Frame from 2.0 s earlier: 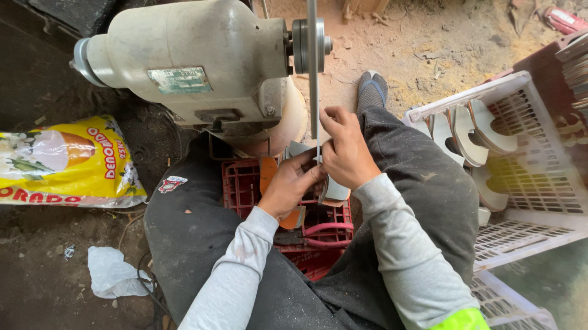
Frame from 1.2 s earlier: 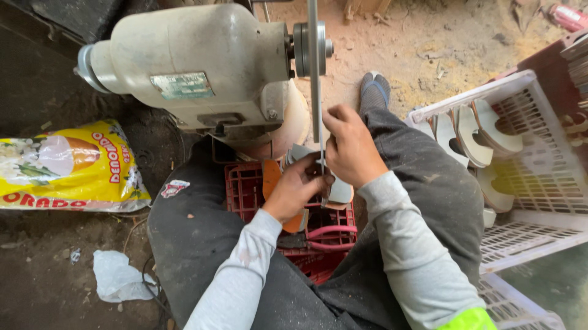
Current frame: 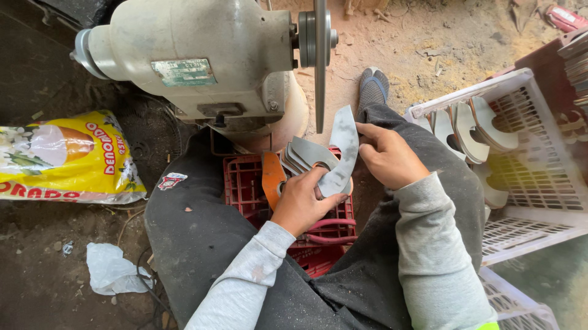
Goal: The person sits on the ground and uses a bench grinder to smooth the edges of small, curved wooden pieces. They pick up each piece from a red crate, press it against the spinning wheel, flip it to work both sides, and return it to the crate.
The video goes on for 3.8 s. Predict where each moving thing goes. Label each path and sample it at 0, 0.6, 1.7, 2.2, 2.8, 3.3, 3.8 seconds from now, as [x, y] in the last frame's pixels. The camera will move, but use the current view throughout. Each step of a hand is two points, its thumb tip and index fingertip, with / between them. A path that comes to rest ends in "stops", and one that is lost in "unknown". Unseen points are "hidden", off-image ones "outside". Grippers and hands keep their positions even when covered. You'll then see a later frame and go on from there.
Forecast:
mottled grey curved piece: [345, 153] [327, 137] [310, 161] [323, 166] stops
orange curved piece: [271, 181] [271, 181] [271, 181] [269, 188] [288, 198] [343, 181] [324, 135]
left hand: [345, 196]/[331, 176] [327, 159]/[333, 156] [290, 171]/[282, 160] [268, 155]/[262, 148] [270, 156]/[264, 146] [327, 219]/[348, 208] [333, 159]/[337, 148]
right hand: [365, 149]/[351, 128] [338, 134]/[324, 102] [339, 153]/[333, 146] [286, 214]/[282, 197] [318, 193]/[321, 193] [364, 159]/[355, 156] [333, 118]/[325, 101]

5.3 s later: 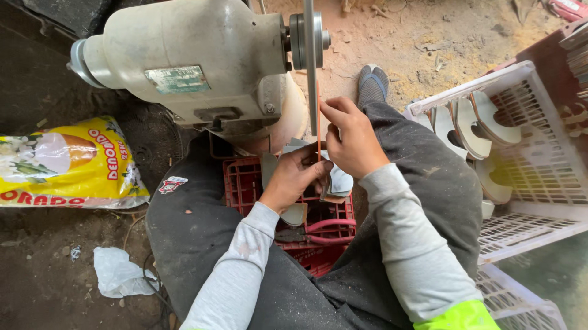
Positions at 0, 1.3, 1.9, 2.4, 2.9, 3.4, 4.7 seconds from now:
orange curved piece: [319, 128] [320, 143] [337, 174] [315, 125] [316, 141] [315, 133] [316, 158]
left hand: [329, 166]/[331, 155] [333, 187]/[334, 174] [335, 213]/[316, 162] [329, 153]/[331, 140] [329, 178]/[329, 157] [329, 159]/[333, 143] [334, 190]/[328, 161]
right hand: [334, 129]/[319, 105] [339, 152]/[321, 122] [354, 161]/[352, 149] [335, 122]/[315, 96] [339, 146]/[318, 121] [335, 121]/[317, 100] [335, 155]/[317, 137]

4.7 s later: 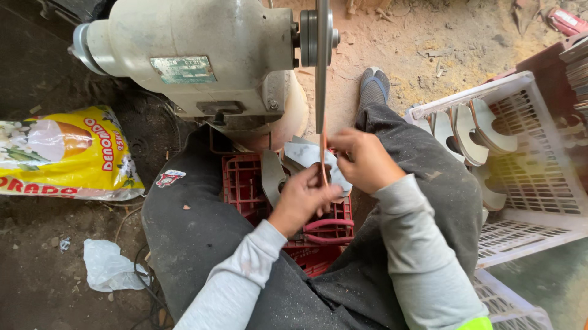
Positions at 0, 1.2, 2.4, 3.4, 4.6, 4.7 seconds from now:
orange curved piece: [323, 156] [328, 157] [350, 138] [326, 154] [322, 140] [325, 151]
left hand: [340, 189]/[334, 160] [340, 204]/[311, 162] [356, 185]/[336, 153] [335, 197]/[329, 177] [330, 173]/[336, 167] [335, 196]/[330, 181]
right hand: [342, 154]/[324, 136] [355, 168]/[341, 159] [345, 146]/[360, 129] [355, 162]/[330, 144] [344, 147]/[324, 117] [352, 157]/[332, 137]

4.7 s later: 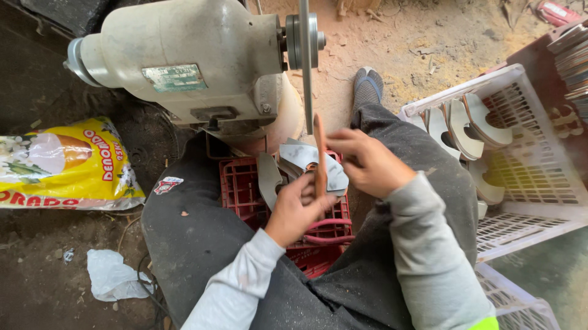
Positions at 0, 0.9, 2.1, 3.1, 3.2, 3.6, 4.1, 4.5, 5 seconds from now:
orange curved piece: [321, 154] [339, 138] [318, 140] [321, 155] [323, 145] [319, 126] [322, 123] [321, 131] [344, 186]
left hand: [332, 198]/[327, 184] [343, 189]/[328, 159] [325, 167]/[326, 150] [332, 188]/[333, 170] [332, 181]/[332, 165] [327, 162]/[330, 155] [330, 173]/[329, 154] [327, 174]/[331, 160] [368, 232]/[346, 210]
right hand: [347, 159]/[327, 140] [337, 133]/[341, 120] [336, 134]/[318, 102] [337, 148]/[322, 127] [337, 142]/[323, 120] [333, 127]/[315, 101] [341, 135]/[325, 111] [336, 146]/[321, 112] [357, 184]/[341, 164]

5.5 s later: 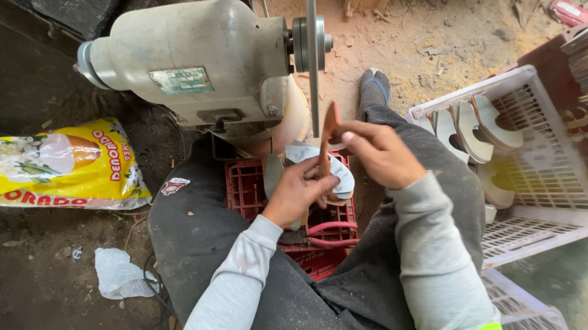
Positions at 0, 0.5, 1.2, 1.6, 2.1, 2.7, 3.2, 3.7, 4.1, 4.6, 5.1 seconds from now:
orange curved piece: [326, 142] [317, 144] [318, 149] [318, 144] [318, 158] [331, 191] [330, 202] [302, 201] [311, 186] [326, 181] [327, 149]
left hand: [335, 178]/[332, 161] [322, 170]/[329, 157] [323, 172]/[332, 161] [329, 186]/[322, 160] [325, 201]/[311, 172] [327, 240]/[333, 218] [336, 240]/[338, 234] [281, 193]/[309, 224] [269, 183]/[298, 221] [279, 180]/[284, 187] [338, 186]/[336, 174]
right hand: [346, 136]/[331, 121] [339, 147]/[316, 120] [340, 143]/[318, 117] [347, 150]/[326, 142] [357, 160]/[337, 157] [339, 180]/[331, 176] [334, 178]/[334, 179] [331, 210]/[312, 177] [326, 201]/[324, 190] [334, 181]/[334, 177] [339, 150]/[330, 144]

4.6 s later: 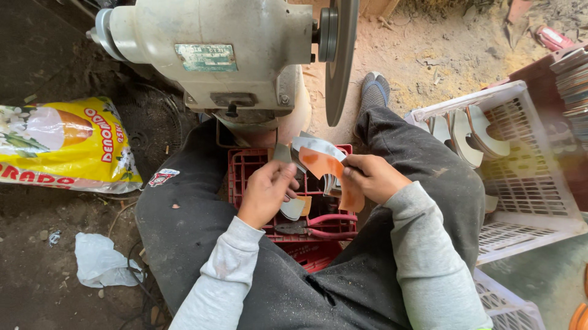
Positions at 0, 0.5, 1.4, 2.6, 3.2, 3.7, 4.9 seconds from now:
orange curved piece: [335, 171] [341, 139] [337, 158] [315, 153] [316, 161] [321, 158] [332, 162]
plain grey curved piece: [282, 163] [282, 163] [282, 163] [282, 163] [282, 163] [282, 163] [352, 188]
left hand: [292, 166]/[294, 175] [350, 175]/[347, 165] [327, 197]/[321, 172] [277, 168]/[267, 156] [306, 175]/[316, 137] [304, 162]/[319, 138] [341, 207]/[354, 204]
right hand: [345, 171]/[343, 168] [353, 140]/[344, 134] [362, 172]/[347, 165] [328, 167]/[328, 141] [323, 172]/[328, 143] [318, 185]/[338, 153] [372, 159]/[365, 152]

